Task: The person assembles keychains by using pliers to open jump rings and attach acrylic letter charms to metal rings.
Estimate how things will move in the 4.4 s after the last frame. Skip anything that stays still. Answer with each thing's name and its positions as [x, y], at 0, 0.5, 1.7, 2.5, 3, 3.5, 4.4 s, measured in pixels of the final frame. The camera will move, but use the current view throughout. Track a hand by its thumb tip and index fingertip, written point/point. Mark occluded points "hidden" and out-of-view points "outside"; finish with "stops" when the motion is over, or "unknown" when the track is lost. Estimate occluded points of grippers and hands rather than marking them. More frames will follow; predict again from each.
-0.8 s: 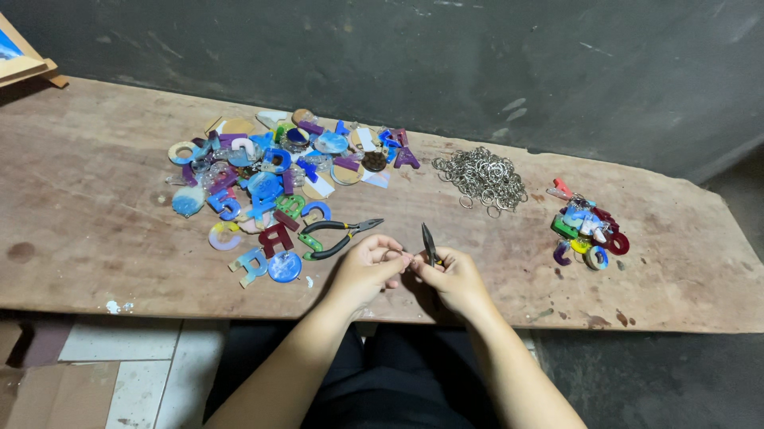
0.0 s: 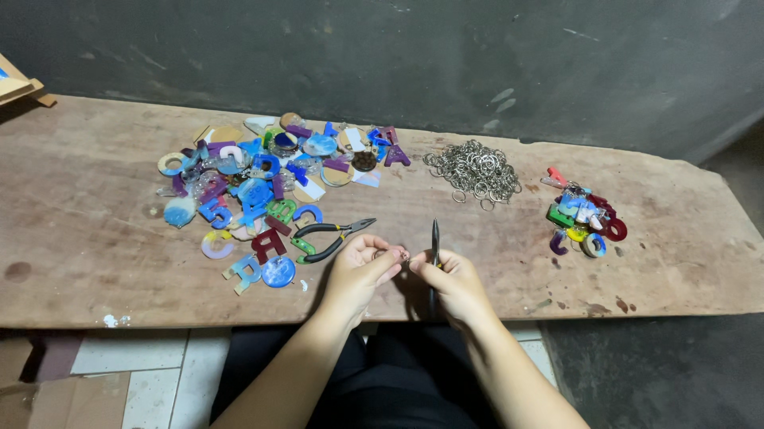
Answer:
black and yellow needle-nose pliers: [436, 248] [435, 248] [439, 248] [402, 264] [402, 261] [401, 261] [408, 259]
metal key ring with chain: [406, 256] [406, 259] [410, 270] [381, 247] [382, 245] stops
left hand: [400, 250]/[387, 245] [402, 255]/[389, 250] [406, 264]/[405, 261] [377, 242]/[378, 241] [376, 242]/[375, 240] [377, 244]/[376, 242] [231, 211]/[247, 218]
right hand: [410, 264]/[410, 261] [405, 267]/[406, 265] [408, 272]/[412, 259] [401, 280]/[397, 243] [401, 280]/[396, 248] [403, 279]/[400, 245] [407, 275]/[410, 238]

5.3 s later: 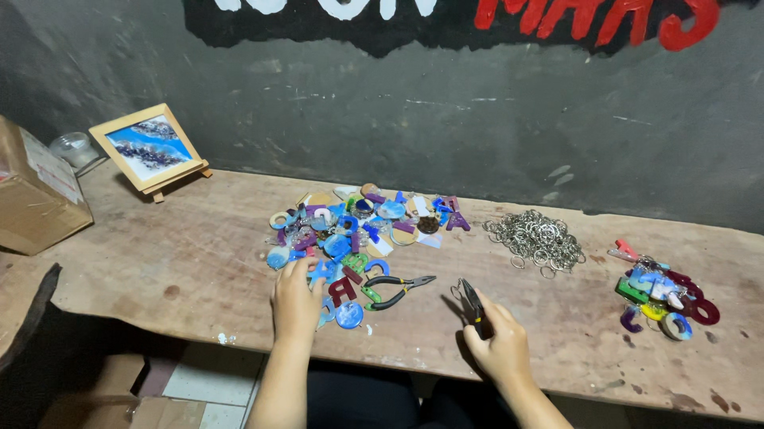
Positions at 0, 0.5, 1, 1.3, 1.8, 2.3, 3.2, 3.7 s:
metal key ring with chain: [458, 290] [456, 294] [450, 294] stops
blue acrylic letter charm: [320, 272] [427, 278] [430, 281] [429, 278] [434, 280] [424, 292] stops
left hand: [321, 280]/[317, 263] [433, 286]/[418, 272] [435, 289]/[407, 263] [431, 285]/[407, 269] [435, 285]/[415, 275] [435, 295]/[422, 283] [448, 296]/[445, 287] [440, 291]/[439, 286]
right hand: [473, 330]/[475, 291] [467, 330]/[471, 294] [467, 330]/[468, 298] [465, 332]/[466, 300] [466, 329]/[467, 296] [466, 328]/[469, 296] [465, 330]/[466, 298] [461, 333]/[460, 301]

